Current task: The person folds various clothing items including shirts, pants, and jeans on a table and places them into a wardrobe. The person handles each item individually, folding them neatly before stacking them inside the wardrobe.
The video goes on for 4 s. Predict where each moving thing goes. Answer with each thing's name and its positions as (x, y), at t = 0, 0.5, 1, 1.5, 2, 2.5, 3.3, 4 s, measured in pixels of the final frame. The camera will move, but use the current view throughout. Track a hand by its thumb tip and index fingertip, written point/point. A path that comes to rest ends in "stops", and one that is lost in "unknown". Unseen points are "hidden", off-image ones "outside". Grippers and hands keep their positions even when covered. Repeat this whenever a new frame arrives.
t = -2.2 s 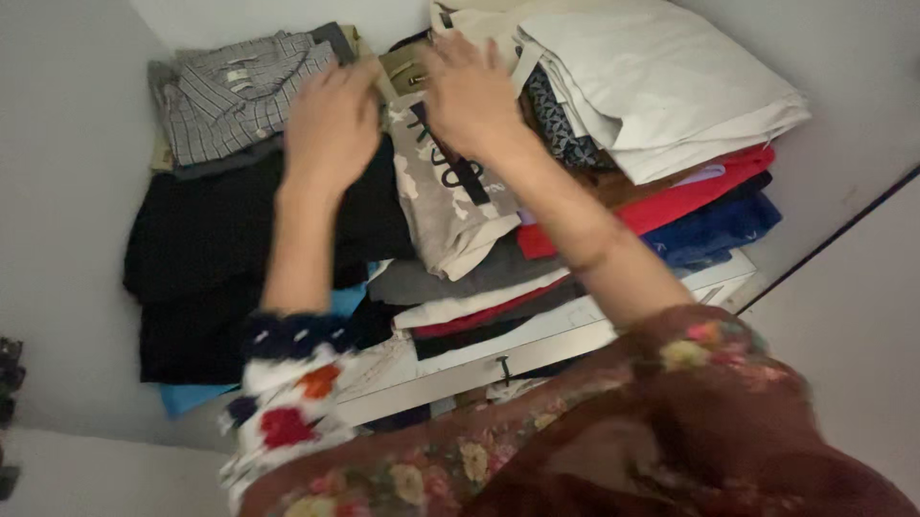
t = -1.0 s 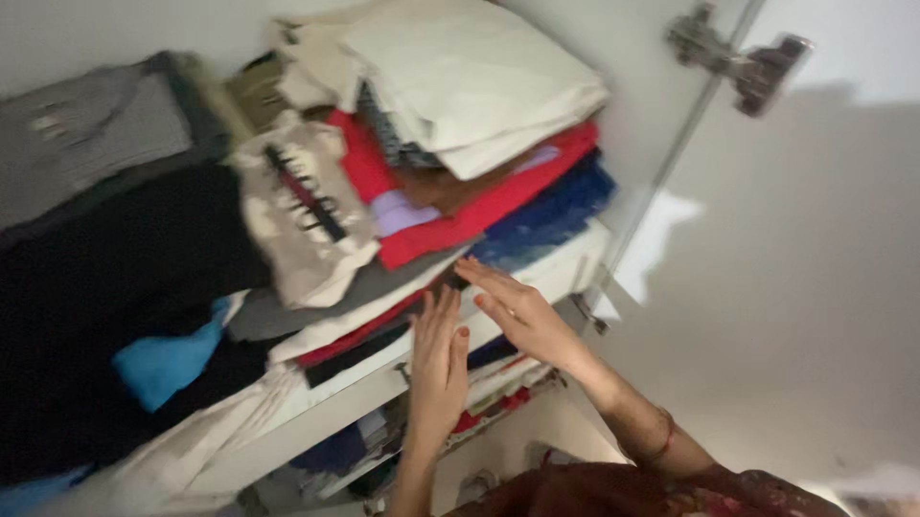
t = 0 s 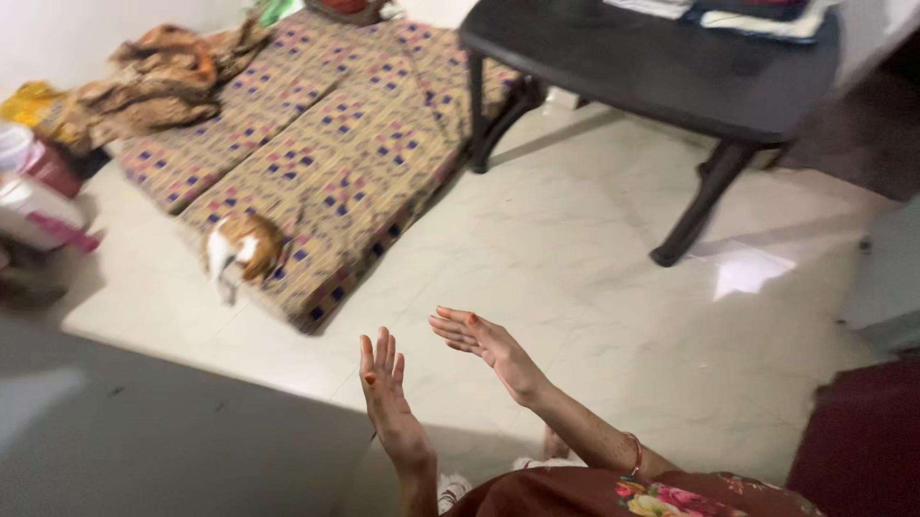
left hand: (371, 375)/(365, 334) (587, 228)/(586, 210) (592, 138)/(600, 133) (619, 88)/(638, 89) (689, 31)/(712, 40) (713, 9)/(736, 17) (759, 3)/(780, 13) outside/(823, 10)
right hand: (474, 315)/(439, 310) (725, 228)/(670, 222) (746, 143)/(690, 152) (781, 126)/(728, 132) (870, 63)/(821, 73) outside/(915, 21) outside outside

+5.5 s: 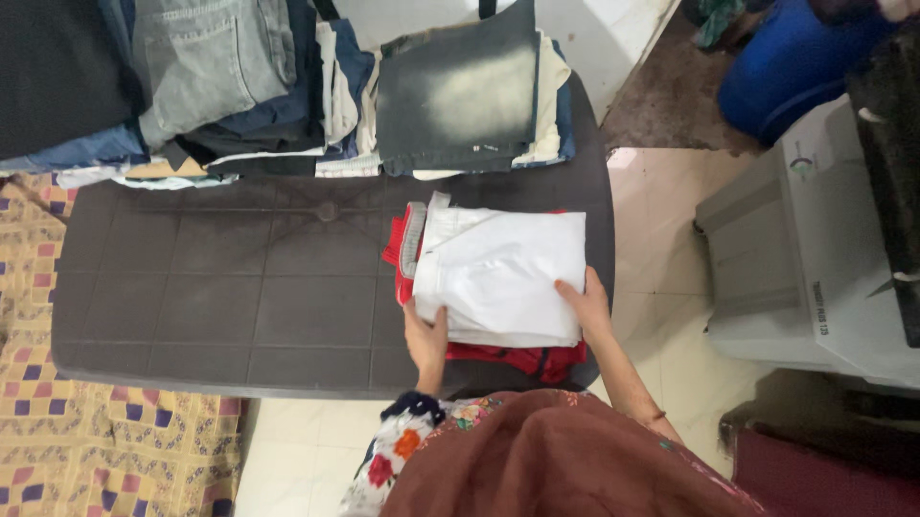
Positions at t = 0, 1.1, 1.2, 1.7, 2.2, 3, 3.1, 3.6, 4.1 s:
folded white and red clothes stack: (499, 280) (493, 275) (491, 277) (487, 274) (383, 371) outside outside outside outside
left hand: (442, 303)/(412, 292) (434, 276)/(398, 277) (435, 276)/(395, 277) (434, 290)/(407, 270) (354, 404)/(325, 393) outside outside outside outside
right hand: (559, 282)/(572, 265) (560, 253)/(563, 243) (559, 253)/(563, 242) (542, 255)/(551, 240) (438, 320)/(437, 290) outside outside outside outside

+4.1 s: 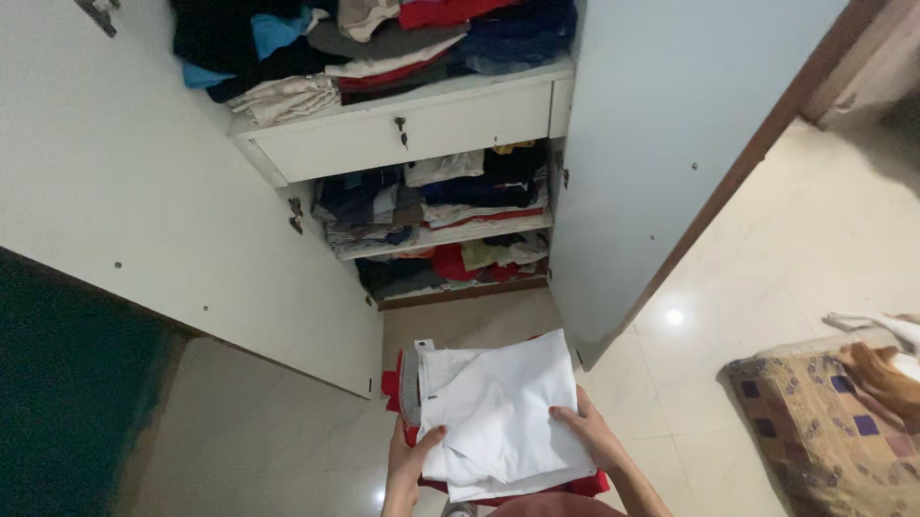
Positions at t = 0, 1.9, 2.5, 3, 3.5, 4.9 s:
folded white and red clothes stack: (499, 416) outside outside outside outside hidden
left hand: (445, 431)/(418, 406) outside outside outside outside (500, 372)/(539, 388)
right hand: (554, 411)/(559, 385) outside outside outside outside outside

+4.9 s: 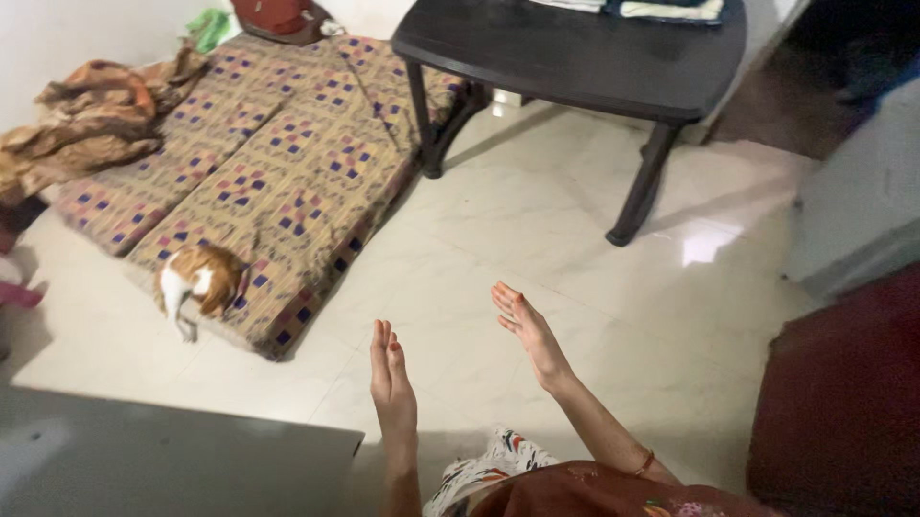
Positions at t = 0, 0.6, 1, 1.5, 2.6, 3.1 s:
left hand: (390, 346)/(377, 321) (488, 197)/(487, 191) (516, 140)/(520, 143) (549, 81)/(552, 89) (602, 41)/(605, 53) (582, 61)/(584, 70)
right hand: (522, 297)/(499, 284) (622, 188)/(594, 195) (645, 153)/(615, 161) (697, 107)/(662, 120) (752, 17)/(751, 29) outside/(753, 9)

